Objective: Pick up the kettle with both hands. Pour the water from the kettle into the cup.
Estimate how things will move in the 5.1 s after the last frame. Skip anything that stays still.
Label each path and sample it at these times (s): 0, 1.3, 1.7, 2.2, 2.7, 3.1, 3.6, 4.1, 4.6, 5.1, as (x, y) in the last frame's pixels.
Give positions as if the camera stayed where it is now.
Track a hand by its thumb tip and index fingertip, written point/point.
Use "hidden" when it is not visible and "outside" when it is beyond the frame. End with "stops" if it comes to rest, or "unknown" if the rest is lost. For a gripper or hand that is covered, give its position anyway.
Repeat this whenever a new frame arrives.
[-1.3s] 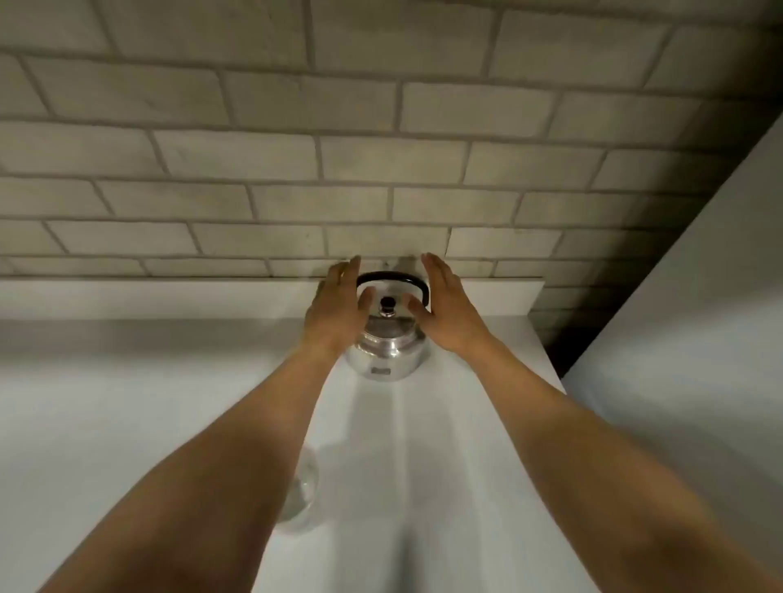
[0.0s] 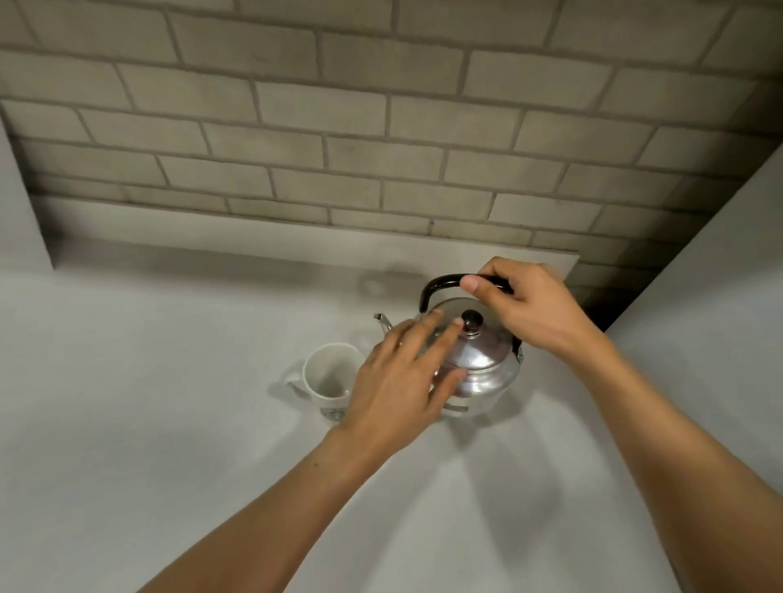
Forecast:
silver kettle with black handle: (470, 357) (462, 361) (470, 358) (479, 358) (485, 349) (485, 345) (484, 344) (482, 340) (476, 341) (469, 350)
left hand: (460, 367)/(451, 318) (434, 383)/(408, 336) (440, 375)/(413, 330) (448, 373)/(423, 327) (450, 369)/(422, 322) (450, 365)/(420, 321) (449, 364)/(419, 320) (448, 360)/(419, 317) (443, 360)/(414, 319) (439, 366)/(415, 324)
right hand: (465, 277)/(477, 294) (356, 296)/(387, 289) (345, 296)/(374, 289) (344, 302)/(376, 294) (342, 299)/(377, 289) (337, 299)/(373, 289) (337, 302)/(374, 291) (339, 301)/(373, 287) (335, 300)/(372, 287) (341, 299)/(372, 291)

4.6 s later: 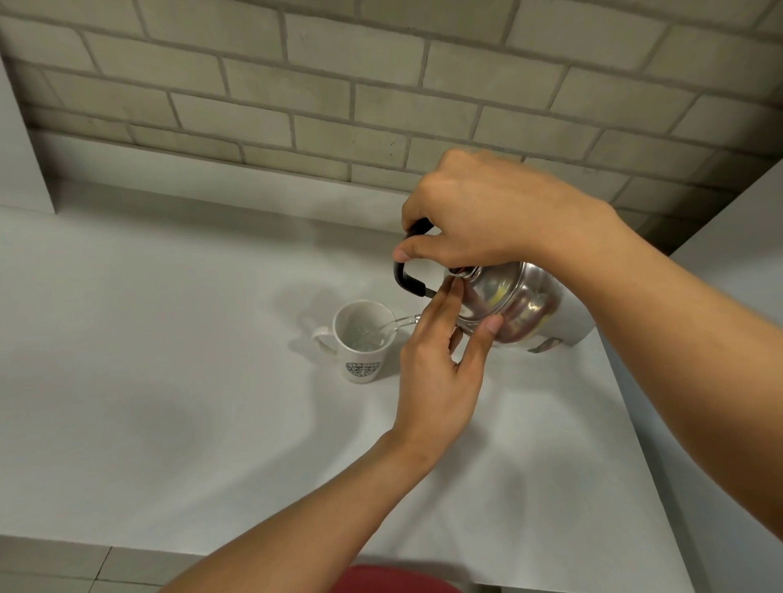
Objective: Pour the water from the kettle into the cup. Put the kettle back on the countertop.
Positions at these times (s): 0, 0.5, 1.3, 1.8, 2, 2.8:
silver kettle with black handle: (522, 297) (512, 307) (500, 344) (482, 281) (466, 257) (461, 228)
left hand: (489, 314)/(458, 274) (483, 321)/(456, 280) (474, 275)/(486, 237) (466, 214)/(474, 200) (450, 197)/(458, 185) (448, 174)/(454, 167)
right hand: (388, 248)/(421, 238) (395, 248)/(420, 243) (504, 265)/(501, 266) (537, 239)/(523, 205) (515, 216)/(502, 189) (506, 190)/(493, 170)

